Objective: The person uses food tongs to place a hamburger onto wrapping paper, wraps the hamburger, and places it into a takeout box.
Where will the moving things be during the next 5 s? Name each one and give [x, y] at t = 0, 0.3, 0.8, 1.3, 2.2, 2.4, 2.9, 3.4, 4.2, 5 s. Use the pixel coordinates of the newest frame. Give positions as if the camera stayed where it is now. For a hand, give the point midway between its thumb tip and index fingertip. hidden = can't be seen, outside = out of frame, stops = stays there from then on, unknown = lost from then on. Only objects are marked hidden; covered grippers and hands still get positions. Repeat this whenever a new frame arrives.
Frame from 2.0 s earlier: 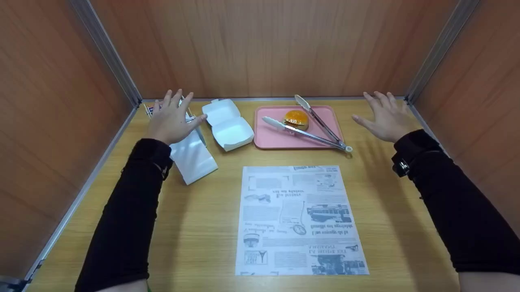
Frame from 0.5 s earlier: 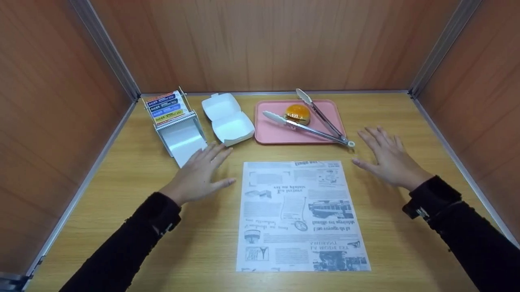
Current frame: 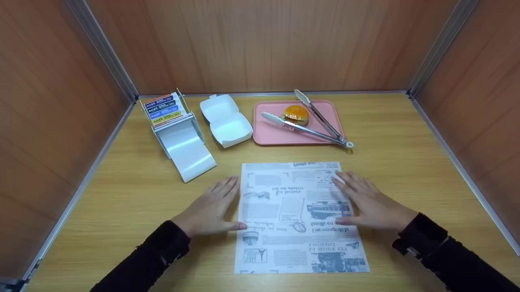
newsprint-patterned wrapping paper: [297, 214] [296, 214] [296, 214] [295, 207] [293, 197] stops
left hand: [239, 203] [244, 219] unknown
right hand: [330, 199] [332, 220] [333, 223] [331, 215] [327, 205] unknown

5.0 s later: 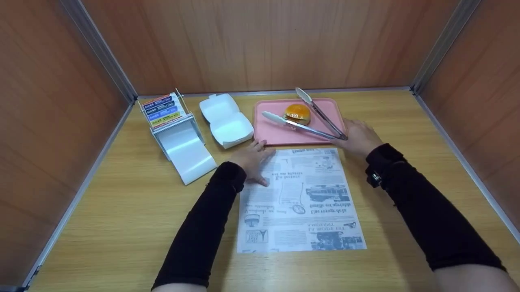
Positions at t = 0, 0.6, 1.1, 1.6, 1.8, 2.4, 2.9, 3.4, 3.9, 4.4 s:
metal food tongs: [319, 123] [318, 122] [325, 119] [330, 125] [331, 126] [331, 126] [332, 128] [341, 132] [344, 160] [337, 184]
hamburger: [297, 114] [297, 114] [297, 114] [297, 114] [297, 114] [298, 115] [297, 116] [302, 117] [299, 147] [294, 174]
right hand: [331, 131] [325, 129] [333, 126] [342, 134] [343, 134] [344, 136] [345, 138] [360, 145] [368, 173] [363, 193]

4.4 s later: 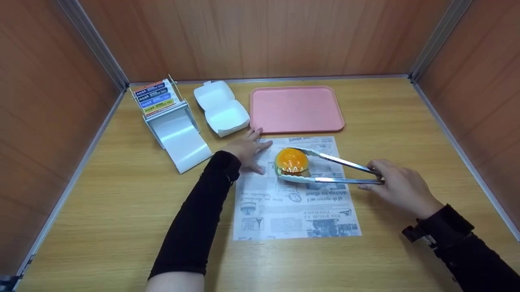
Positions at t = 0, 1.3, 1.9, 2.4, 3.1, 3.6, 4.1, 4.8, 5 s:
metal food tongs: [336, 171] [336, 177] [335, 176] [336, 174] [343, 109] [322, 115] stops
right hand: [361, 181] [361, 188] [360, 188] [362, 185] [356, 129] [333, 126] [332, 125] [317, 151] [321, 176]

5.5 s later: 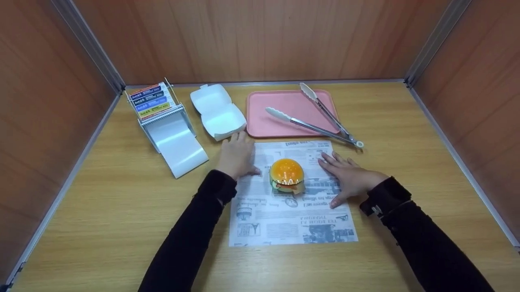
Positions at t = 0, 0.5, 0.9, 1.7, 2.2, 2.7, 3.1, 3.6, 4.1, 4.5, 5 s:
left hand: [252, 157] [238, 167] [241, 166] [241, 165] [240, 151] [244, 146] [264, 152] [281, 171] [286, 182] [294, 181] [295, 178]

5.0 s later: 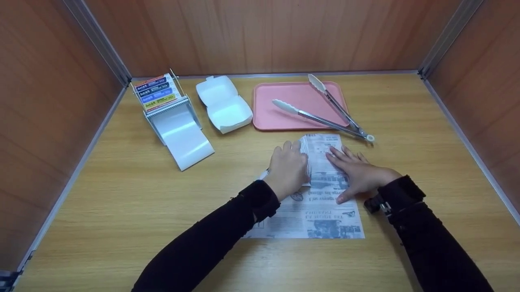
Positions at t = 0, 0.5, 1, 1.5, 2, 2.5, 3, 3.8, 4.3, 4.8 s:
newsprint-patterned wrapping paper: [297, 187] [293, 185] [285, 182] [285, 180] [284, 182] [283, 182] [284, 176] [286, 173] stops
left hand: [302, 172] [293, 168] [287, 161] [287, 159] [287, 160] [287, 161] [287, 160] [287, 158] [288, 155] [275, 158]
right hand: [327, 177] [322, 179] [312, 211] [296, 207] [304, 204] [301, 206] [300, 193] [301, 163] [290, 154] [287, 151]

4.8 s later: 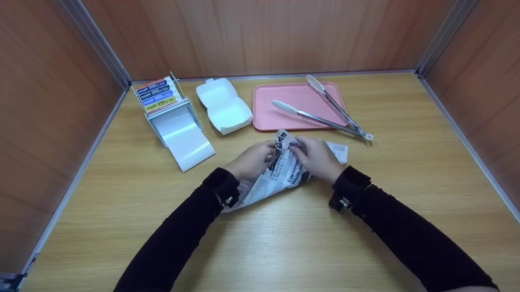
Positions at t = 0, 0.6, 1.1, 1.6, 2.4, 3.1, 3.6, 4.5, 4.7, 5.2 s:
newsprint-patterned wrapping paper: [286, 170] [284, 170] [285, 170] [287, 171] [290, 167] [285, 159] stops
left hand: [275, 158] [271, 161] [267, 152] [283, 169] [283, 170] [276, 161] [274, 162] [282, 159] stops
right hand: [287, 151] [286, 147] [282, 143] [284, 145] [290, 140] [300, 135] [327, 150] [326, 142] [310, 122] [286, 127]

